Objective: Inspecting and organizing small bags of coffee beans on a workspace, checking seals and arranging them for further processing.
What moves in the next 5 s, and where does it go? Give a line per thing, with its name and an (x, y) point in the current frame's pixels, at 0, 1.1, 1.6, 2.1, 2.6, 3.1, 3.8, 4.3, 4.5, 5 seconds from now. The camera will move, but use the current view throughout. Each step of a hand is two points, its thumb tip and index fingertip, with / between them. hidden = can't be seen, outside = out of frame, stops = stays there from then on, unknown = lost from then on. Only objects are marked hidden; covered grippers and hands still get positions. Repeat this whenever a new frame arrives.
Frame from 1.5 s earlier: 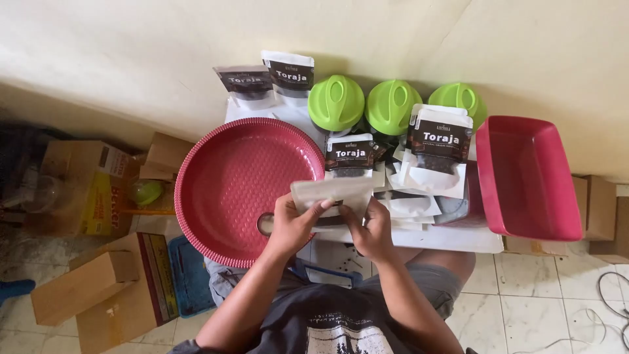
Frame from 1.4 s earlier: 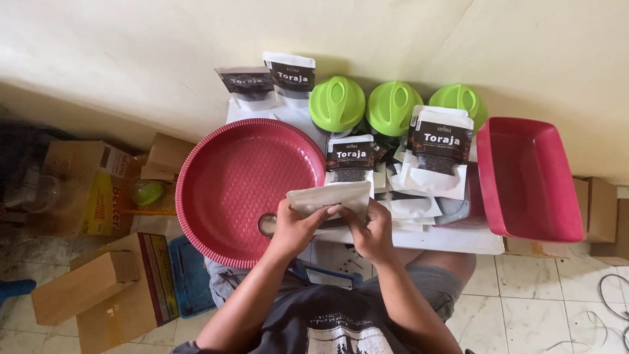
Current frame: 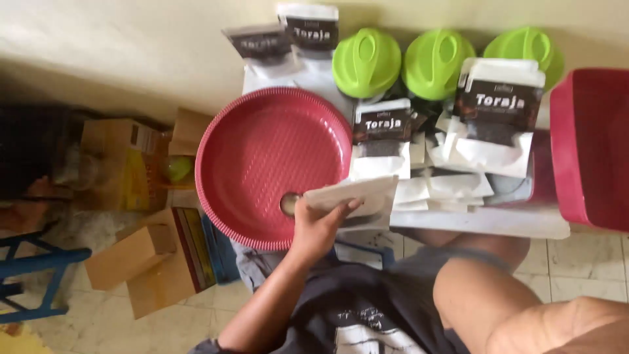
white Toraja coffee pouch: (356, 203) (340, 190) (357, 172) (366, 186) (364, 190) (366, 189) (369, 185) (372, 187) (369, 186) (371, 191)
left hand: (367, 203)/(355, 205) (347, 189)/(344, 184) (362, 177)/(356, 177) (368, 181)/(363, 176) (367, 182)/(362, 184) (367, 183)/(363, 183) (347, 185)/(338, 184) (349, 183)/(340, 183) (346, 181)/(336, 184) (356, 186)/(350, 183)

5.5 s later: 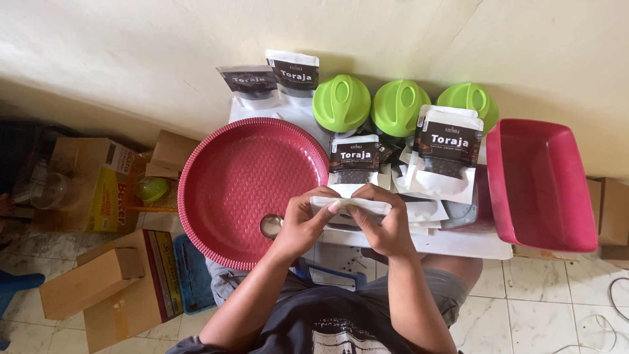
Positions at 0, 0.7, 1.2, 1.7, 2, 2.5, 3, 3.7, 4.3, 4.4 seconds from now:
left hand: (345, 207)/(344, 209) (333, 204)/(326, 204) (325, 206)/(318, 207) (330, 209)/(321, 209) (342, 215)/(336, 214) (342, 214)/(334, 214) (322, 205)/(313, 205) (332, 210)/(326, 212) (346, 218)/(342, 218) (343, 216)/(340, 219)
right hand: (342, 202)/(343, 208) (355, 204)/(357, 206) (377, 199)/(378, 201) (365, 206)/(367, 206) (343, 215)/(348, 216) (343, 211)/(344, 214) (389, 199)/(386, 203) (372, 207)/(372, 207) (344, 215)/(347, 217) (341, 214)/(345, 217)

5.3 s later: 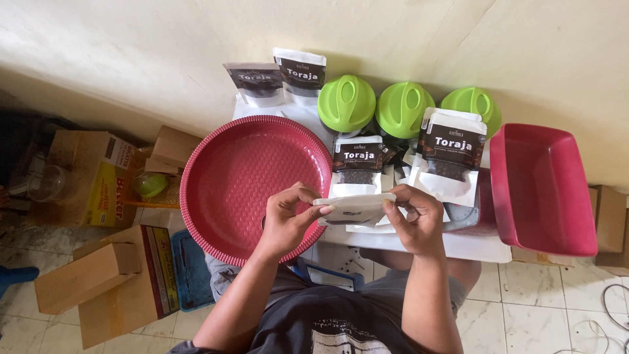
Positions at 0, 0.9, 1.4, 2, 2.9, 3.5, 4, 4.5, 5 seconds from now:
white Toraja coffee pouch: (354, 208) (345, 214) (343, 210) (285, 143) (253, 73) (256, 72) stops
left hand: (331, 208)/(323, 209) (341, 213)/(331, 213) (321, 208)/(312, 209) (263, 157)/(237, 133) (265, 96)/(229, 71) (266, 95)/(229, 70) (271, 101)/(231, 76) (315, 134)/(301, 119) (341, 179)/(333, 165)
right hand: (388, 202)/(384, 206) (358, 213)/(362, 216) (377, 200)/(372, 206) (311, 142)/(314, 151) (266, 83)/(275, 74) (261, 99)/(280, 75) (287, 126)/(292, 111) (384, 182)/(386, 174) (376, 196)/(382, 180)

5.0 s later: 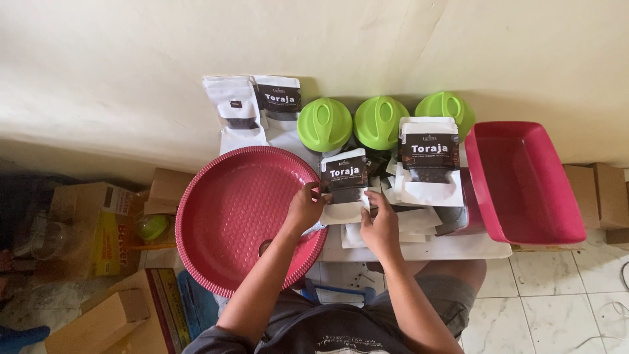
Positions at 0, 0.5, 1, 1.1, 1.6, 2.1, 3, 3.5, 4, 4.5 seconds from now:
white Toraja coffee pouch: (345, 185) (301, 192) (275, 184) (274, 191) (277, 186) (300, 208) (321, 226) (324, 231) (323, 234) (326, 228)
left hand: (328, 197)/(319, 185) (272, 191)/(278, 187) (223, 195)/(213, 180) (219, 199)/(211, 186) (223, 196)/(216, 183) (298, 205)/(292, 200) (322, 219)/(316, 221) (325, 221)/(321, 224) (329, 225)/(326, 226) (325, 220)/(319, 222)
right hand: (364, 209)/(367, 193) (310, 206)/(315, 177) (293, 195)/(298, 202) (293, 197)/(297, 203) (296, 195)/(296, 199) (293, 208)/(296, 214) (329, 212)/(330, 217) (321, 219)/(320, 222) (322, 220)/(324, 224) (338, 216)/(339, 219)

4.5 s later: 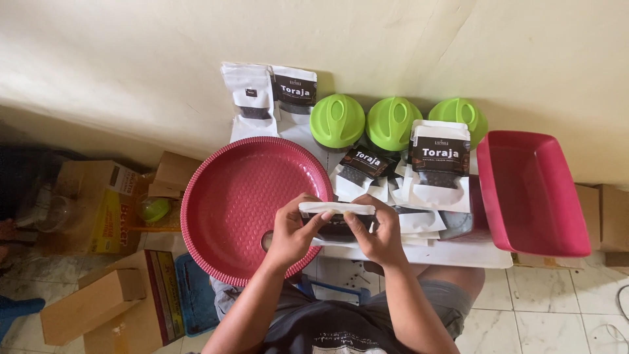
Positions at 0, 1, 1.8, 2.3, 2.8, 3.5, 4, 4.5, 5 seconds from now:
white Toraja coffee pouch: (336, 221) (341, 219) (336, 231) (331, 228) (340, 223) (343, 229) (339, 230) (334, 234) (336, 229)
left hand: (334, 213)/(328, 216) (324, 214)/(317, 216) (341, 223)/(336, 227) (338, 223)/(332, 227) (328, 219)/(320, 222) (335, 226)/(327, 228) (336, 226)/(331, 230) (337, 229)/(330, 232) (328, 223)/(320, 224)
right hand: (348, 211)/(348, 215) (360, 210)/(363, 212) (338, 221)/(338, 224) (339, 220)/(339, 224) (367, 213)/(366, 218) (354, 217)/(353, 223) (344, 218)/(343, 224) (333, 227)/(334, 231) (346, 219)/(348, 223)

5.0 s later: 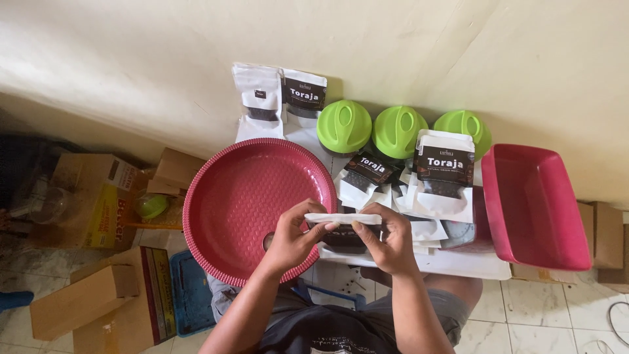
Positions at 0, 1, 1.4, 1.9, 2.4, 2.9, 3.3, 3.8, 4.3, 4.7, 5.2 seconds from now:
white Toraja coffee pouch: (343, 230) (346, 226) (344, 232) (335, 230) (333, 225) (345, 225) (343, 226) (339, 238) (336, 231) (330, 224) (304, 206)
left hand: (335, 224)/(327, 225) (326, 220)/(318, 219) (333, 226)/(327, 227) (339, 229)/(332, 231) (325, 221)/(316, 223) (321, 220)/(310, 219) (324, 221)/(315, 224) (339, 233)/(333, 234) (335, 230)/(325, 230) (316, 222)/(309, 225) (281, 203)/(272, 190)
right hand: (354, 220)/(355, 225) (373, 216)/(376, 218) (349, 222)/(352, 225) (340, 221)/(340, 227) (359, 220)/(361, 223) (373, 217)/(373, 223) (370, 215)/(369, 222) (342, 224)/(342, 232) (343, 223)/(348, 227) (356, 215)/(355, 221) (324, 190)/(326, 190)

